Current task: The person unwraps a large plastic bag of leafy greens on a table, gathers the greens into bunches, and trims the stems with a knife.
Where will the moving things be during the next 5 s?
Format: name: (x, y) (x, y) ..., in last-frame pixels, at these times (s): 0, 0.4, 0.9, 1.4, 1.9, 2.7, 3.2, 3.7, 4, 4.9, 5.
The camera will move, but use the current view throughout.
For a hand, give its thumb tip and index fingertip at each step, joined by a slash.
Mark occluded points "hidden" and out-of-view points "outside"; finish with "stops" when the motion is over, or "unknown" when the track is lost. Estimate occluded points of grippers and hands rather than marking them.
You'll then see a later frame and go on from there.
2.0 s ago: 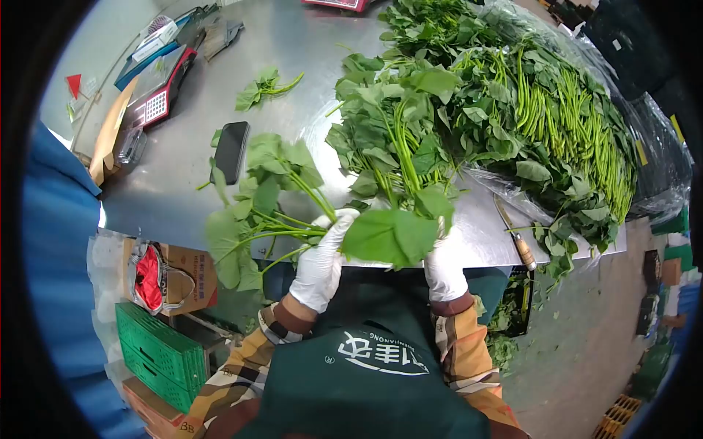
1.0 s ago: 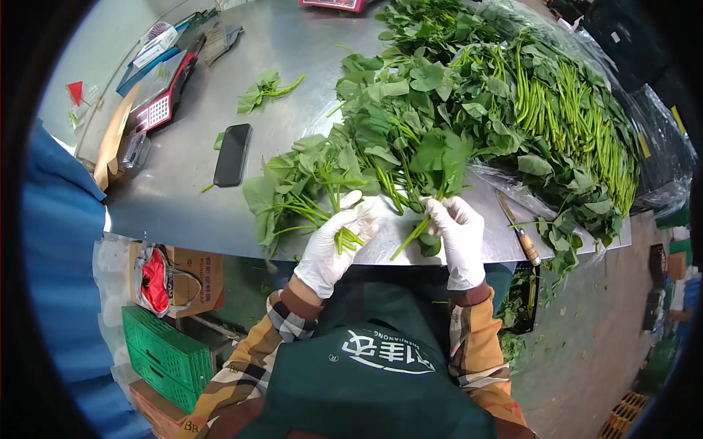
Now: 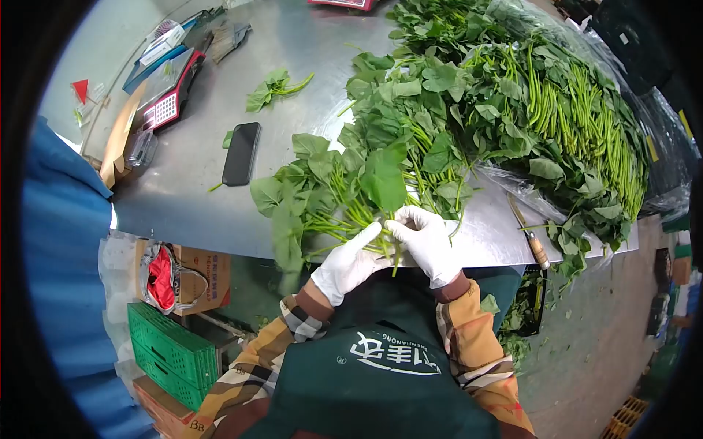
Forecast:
bunch of leafy greens: (319, 200) (323, 194) (312, 183) (311, 181) (223, 191) (256, 185) (275, 184) (303, 188) (294, 192) (327, 174) (326, 173)
green sprig with a broad leaf: (387, 195) (363, 175) hidden hidden hidden hidden hidden hidden hidden hidden hidden
thick-stemmed leafy sprig: hidden hidden (416, 137) (389, 161) hidden hidden hidden hidden hidden hidden hidden
thin leafy sprig: hidden hidden hidden hidden hidden hidden (425, 168) (407, 182) (415, 193) (424, 185) (406, 184)
left hand: (378, 234)/(393, 223) (373, 238)/(383, 229) (346, 214)/(358, 213) (371, 221)/(375, 204) (295, 195)/(301, 181) (337, 214)/(332, 215) (348, 218)/(339, 204) (390, 235)/(379, 225) (376, 220)/(364, 213) (400, 237)/(396, 229) (391, 229)/(382, 223)
right hand: (389, 224)/(394, 228) (383, 210)/(385, 205) (433, 194)/(425, 189) (383, 238)/(389, 230) (403, 228)/(406, 215) (401, 211)/(407, 208) (429, 194)/(426, 186) (397, 222)/(399, 218) (405, 222)/(409, 226) (422, 221)/(426, 216) (433, 221)/(436, 212)

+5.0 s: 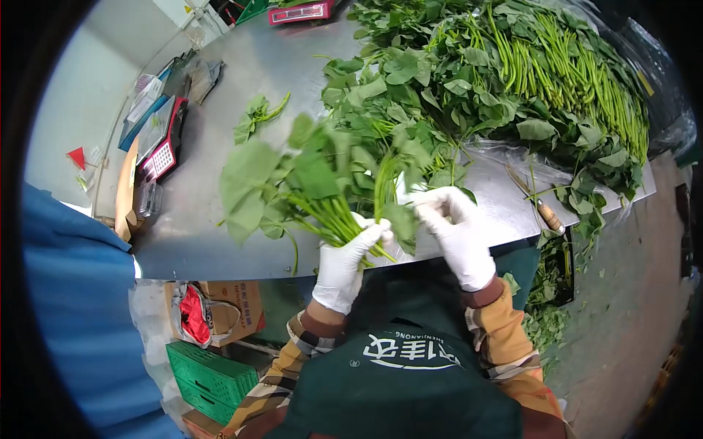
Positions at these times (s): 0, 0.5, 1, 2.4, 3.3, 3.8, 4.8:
bunch of leafy greens: (304, 189) (314, 190) (233, 197) (284, 198) (247, 189) (248, 196) (263, 190)
left hand: (379, 229)/(369, 224) (389, 241)/(380, 222) (296, 203)/(290, 191) (327, 217)/(324, 205) (299, 213)/(294, 196) (298, 213)/(293, 200) (323, 214)/(313, 190)
right hand: (420, 211)/(421, 202) (382, 230)/(388, 219) (416, 249)/(416, 223) (409, 228)/(410, 213) (428, 167)/(431, 160) (405, 188)/(405, 180) (423, 174)/(428, 163)

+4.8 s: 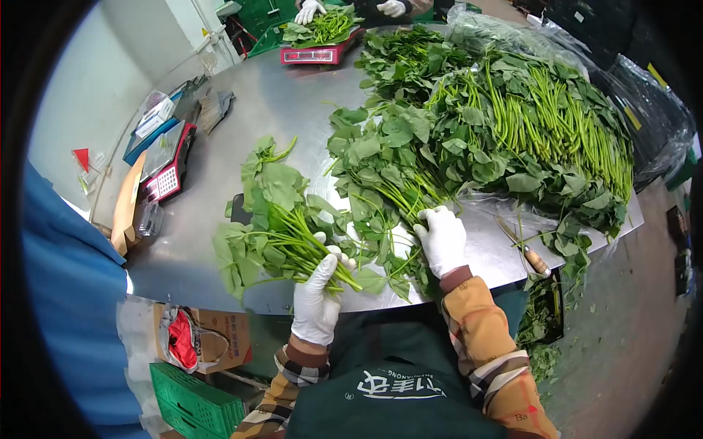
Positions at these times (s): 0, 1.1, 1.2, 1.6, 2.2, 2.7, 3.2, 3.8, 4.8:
bunch of leafy greens: (277, 233) (269, 241) (271, 238) (302, 241) (304, 221) (299, 223) (353, 219) (350, 218) (369, 225)
handful of leafy stems: (398, 187) (416, 209) (398, 192) (344, 196) hidden hidden hidden hidden hidden
left hand: (331, 259)/(321, 236) (318, 258)/(309, 239) (321, 261)/(314, 241) (372, 264)/(371, 248) (352, 255)/(363, 247) (345, 251)/(344, 239) (394, 282)/(394, 265) (368, 256)/(375, 252) (383, 285)/(378, 267)
right hand: (419, 225)/(424, 216) (427, 234)/(423, 231) (430, 239)/(425, 245) (389, 275)/(385, 269) (393, 273)/(390, 255) (380, 299)/(376, 282) (403, 245)/(396, 239) (417, 278)/(416, 272) (410, 244)/(406, 243)

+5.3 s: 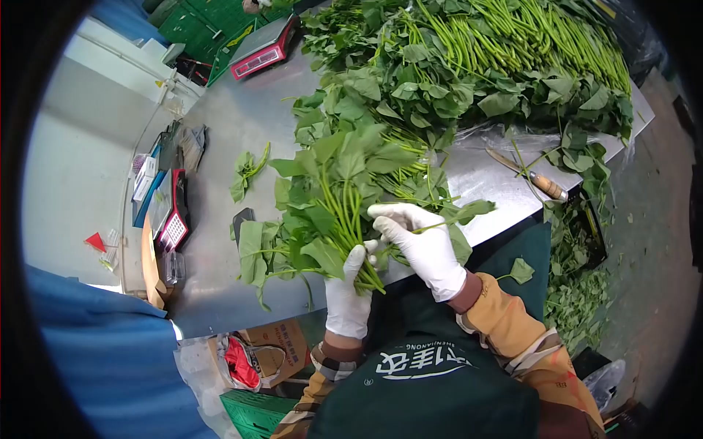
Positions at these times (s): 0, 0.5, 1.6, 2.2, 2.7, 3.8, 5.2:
bunch of leafy greens: (330, 211) (331, 204) (240, 224) (219, 239) (236, 240) (262, 239) (290, 215)
long leafy stems: hidden hidden hidden hidden (322, 168) (318, 191) (308, 181)
left hand: (361, 251)/(361, 242) (356, 247)/(363, 236) (282, 239)/(284, 227) (251, 244)/(249, 229) (275, 251)/(267, 233) (327, 244)/(316, 235) (338, 245)/(330, 225)
right hand: (382, 221)/(378, 211) (382, 230)/(376, 226) (345, 235)/(342, 219) (374, 249)/(371, 226) (378, 185)/(382, 183) (364, 245)/(365, 236) (361, 262)/(363, 247)

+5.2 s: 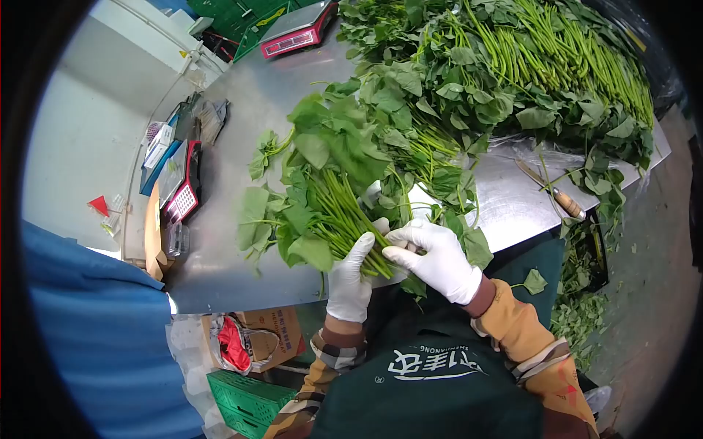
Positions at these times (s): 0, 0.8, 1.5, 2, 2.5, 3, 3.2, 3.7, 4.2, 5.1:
bunch of leafy greens: (322, 198) (252, 224) (285, 211) (288, 218) (289, 219) (312, 223) (262, 235) (276, 233) (280, 223) (288, 223)
leafy green sprig: hidden hidden (404, 151) (398, 148) (409, 152) (339, 191) hidden hidden hidden hidden
left hand: (369, 234)/(361, 213) (326, 234)/(306, 213) (328, 243)/(321, 223) (324, 242)/(319, 225) (326, 242)/(320, 226) (370, 245)/(360, 228) (325, 236)/(314, 226) (325, 240)/(318, 229) (324, 239)/(317, 229) (345, 245)/(345, 233)
right hand: (391, 254)/(394, 239) (433, 223)/(432, 201) (436, 183)/(445, 178) (435, 173)/(438, 173) (450, 186)/(450, 190) (399, 249)/(396, 247) (417, 236)/(434, 229) (449, 202)/(444, 214) (461, 198)/(468, 201) (403, 229)/(406, 223)

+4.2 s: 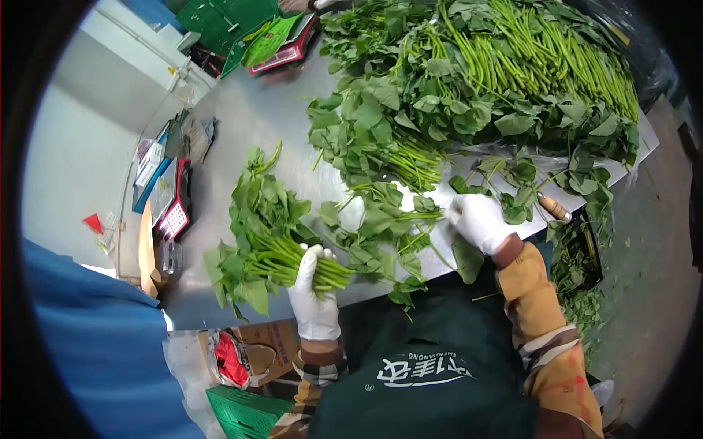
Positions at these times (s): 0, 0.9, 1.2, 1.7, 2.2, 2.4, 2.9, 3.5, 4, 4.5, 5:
bunch of leafy greens: (266, 241) (273, 242) (252, 249) (256, 250) (256, 250) (257, 251) (290, 242) (248, 240) (266, 232) (270, 237) (293, 239)
leafy green sprig: hidden hidden hidden (381, 162) (375, 161) (375, 173) (334, 208) hidden hidden hidden hidden
long leafy stems: hidden hidden hidden hidden hidden hidden hidden hidden (376, 159) (373, 123) (340, 182)
left hand: (308, 256)/(302, 246) (328, 261)/(328, 249) (297, 260)/(300, 251) (297, 261)/(298, 253) (298, 261)/(298, 252) (298, 261)/(301, 254) (336, 258)/(336, 248) (273, 247)/(277, 235) (291, 257)/(295, 244) (291, 258)/(296, 239) (331, 255)/(336, 238)
right hand: (442, 209)/(449, 211) (384, 243)/(388, 236) (372, 233)/(368, 213) (415, 194)/(420, 188) (421, 208)/(423, 211) (426, 212)/(422, 213) (380, 267)/(380, 258) (411, 260)/(413, 252) (423, 188)/(425, 184) (420, 211)/(415, 221) (387, 254)/(387, 250)

